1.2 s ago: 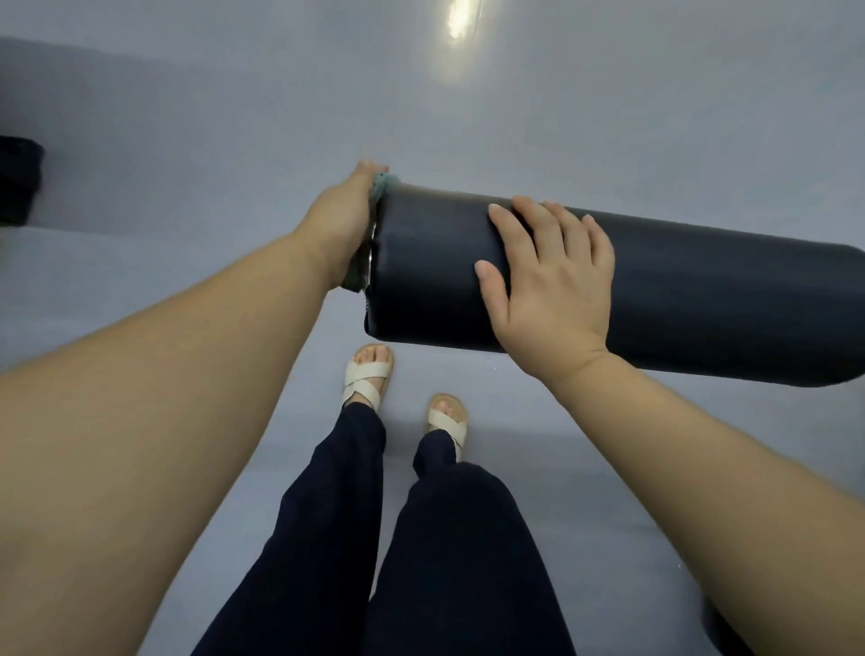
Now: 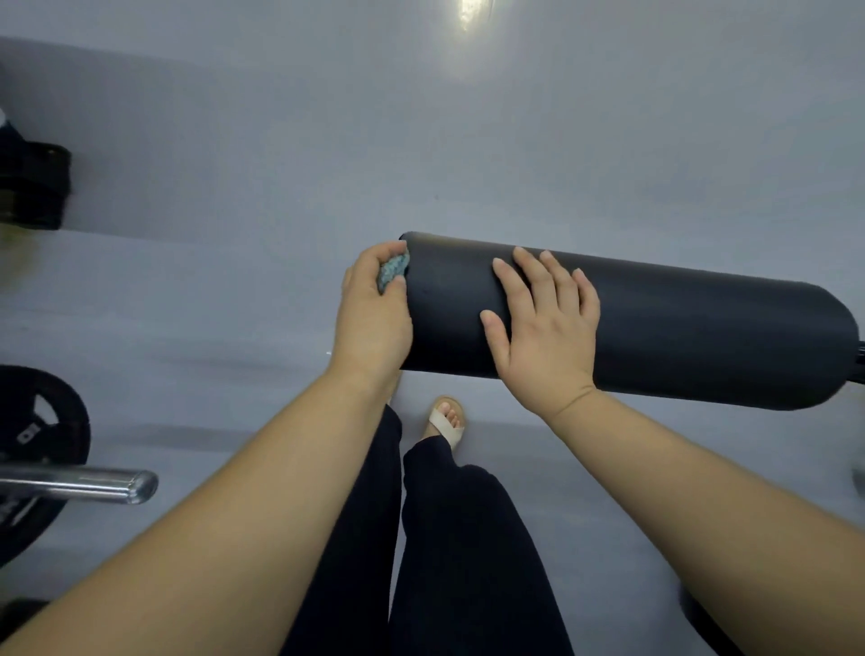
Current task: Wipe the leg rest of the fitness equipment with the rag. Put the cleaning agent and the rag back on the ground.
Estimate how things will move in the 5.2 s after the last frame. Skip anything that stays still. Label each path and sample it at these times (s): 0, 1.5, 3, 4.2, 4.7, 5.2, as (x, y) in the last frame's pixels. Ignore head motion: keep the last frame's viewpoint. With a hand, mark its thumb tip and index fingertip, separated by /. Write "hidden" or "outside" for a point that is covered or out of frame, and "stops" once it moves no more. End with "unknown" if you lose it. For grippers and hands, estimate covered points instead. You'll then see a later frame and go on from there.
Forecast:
teal-green rag: (393, 269) (629, 282) outside outside outside outside
left hand: (392, 277)/(408, 242) (444, 296)/(461, 248) outside outside unknown
right hand: (491, 304)/(509, 262) (621, 304)/(633, 274) outside outside unknown

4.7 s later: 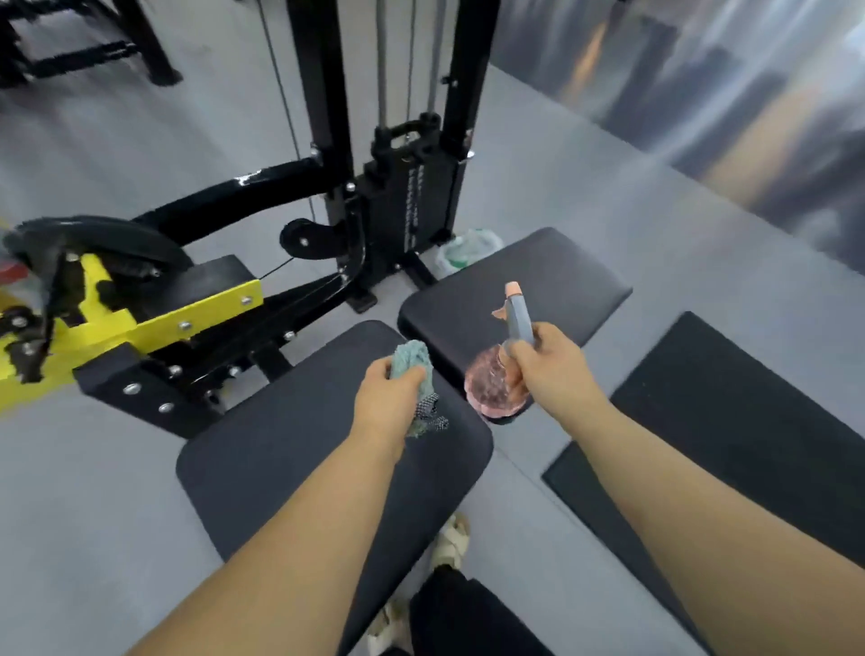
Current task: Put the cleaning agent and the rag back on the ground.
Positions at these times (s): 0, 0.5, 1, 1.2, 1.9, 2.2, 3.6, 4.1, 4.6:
teal-green rag: (418, 383) (645, 377) (719, 282) (740, 232) (753, 166) (686, 150) (588, 184) (540, 238) (530, 253)
pink spray bottle with grey head: (500, 369) (782, 424) (846, 295) (851, 244) (852, 134) (759, 106) (557, 175) (520, 246) (512, 259)
left hand: (417, 363)/(408, 354) (653, 363)/(648, 354) (731, 268)/(720, 265) (746, 219)/(748, 220) (756, 153)/(747, 157) (686, 135)/(673, 144) (584, 184)/(581, 191) (538, 238)/(536, 245) (528, 253)/(524, 258)
right hand: (515, 349)/(505, 344) (758, 413)/(748, 407) (819, 303)/(812, 297) (830, 257)/(824, 255) (824, 144)/(816, 146) (749, 122)/(742, 121) (549, 183)/(545, 187) (516, 254)/(509, 258) (506, 266)/(499, 272)

